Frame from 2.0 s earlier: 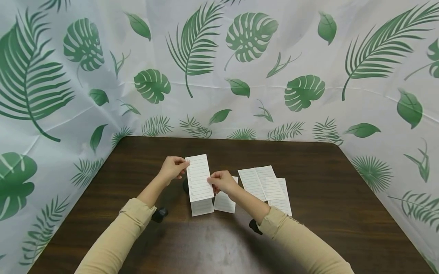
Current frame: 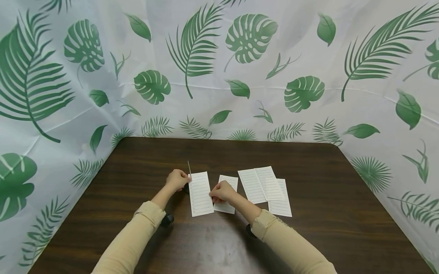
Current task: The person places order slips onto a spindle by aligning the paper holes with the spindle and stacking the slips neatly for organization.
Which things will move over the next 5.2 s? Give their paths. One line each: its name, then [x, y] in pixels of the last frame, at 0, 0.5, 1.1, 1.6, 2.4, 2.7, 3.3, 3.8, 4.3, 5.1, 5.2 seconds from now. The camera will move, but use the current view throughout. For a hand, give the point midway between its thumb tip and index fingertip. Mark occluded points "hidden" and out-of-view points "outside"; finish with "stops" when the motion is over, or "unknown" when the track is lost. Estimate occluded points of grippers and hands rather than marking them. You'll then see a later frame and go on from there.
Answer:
white lined order slip: [225, 205] [225, 205] [225, 205] [225, 205] [225, 205] [225, 205] [225, 205] [229, 195] [230, 196] [227, 186] [228, 186]
right hand: [217, 195] [219, 198] [220, 198] [219, 196] [228, 195] [233, 193] [239, 193] [239, 195] [238, 194] [239, 179] [242, 178]

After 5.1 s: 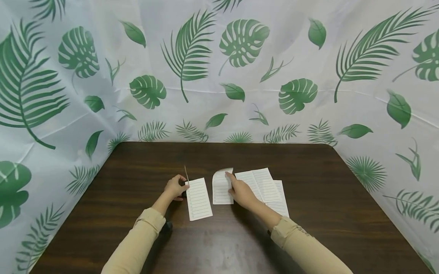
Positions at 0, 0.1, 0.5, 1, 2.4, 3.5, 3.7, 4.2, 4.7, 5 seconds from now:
white lined order slip: [222, 187] [223, 187] [227, 185] [230, 183] [222, 182] [212, 178] [209, 176] [202, 173] [194, 172] [193, 171]
left hand: [195, 183] [195, 183] [195, 183] [195, 183] [191, 179] [189, 168] [190, 166] [190, 162] stops
right hand: [235, 181] [239, 180] [245, 194] [245, 189] [239, 188] [230, 183] [228, 181] [222, 179] [214, 178] [212, 179]

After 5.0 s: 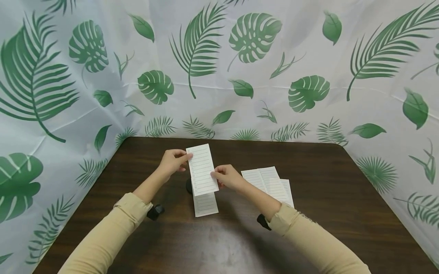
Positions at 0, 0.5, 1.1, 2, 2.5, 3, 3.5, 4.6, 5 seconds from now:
white lined order slip: [202, 170] [203, 172] [202, 173] [201, 174] [201, 174] [203, 177] [203, 179] [203, 187] [203, 191]
left hand: [199, 156] [198, 157] [199, 159] [199, 159] [198, 160] [200, 162] [200, 164] [200, 172] [200, 176]
right hand: [219, 177] [220, 180] [220, 181] [218, 184] [219, 184] [221, 187] [220, 188] [221, 197] [220, 200]

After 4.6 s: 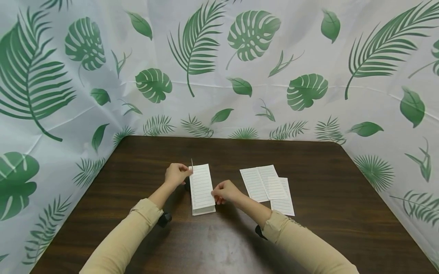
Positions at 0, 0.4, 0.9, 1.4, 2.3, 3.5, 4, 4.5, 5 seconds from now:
white lined order slip: [202, 186] [202, 190] [202, 193] stops
right hand: [220, 195] [219, 199] [220, 201] [221, 203] [223, 203] [227, 203] [237, 197] [258, 188] [273, 178]

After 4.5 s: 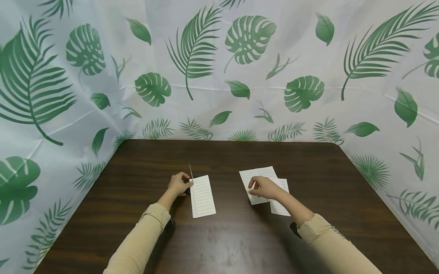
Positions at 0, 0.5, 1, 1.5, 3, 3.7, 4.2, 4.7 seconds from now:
white lined order slip: [270, 175] [270, 175] [270, 175] [270, 175] [270, 182] [269, 178] [270, 178] [257, 172]
right hand: [257, 189] [271, 179] [277, 171] [280, 167] [278, 175] [277, 173] [276, 171] [268, 176]

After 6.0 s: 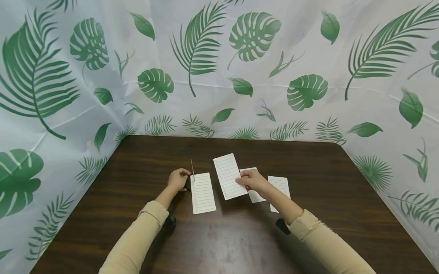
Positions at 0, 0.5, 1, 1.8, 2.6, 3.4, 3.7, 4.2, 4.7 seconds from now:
white lined order slip: [230, 177] [225, 177] [220, 176] [209, 172] [203, 171] stops
left hand: [196, 175] [196, 173] [194, 165] [196, 157] stops
right hand: [244, 181] [239, 182] [233, 180] [222, 176] [215, 175] stops

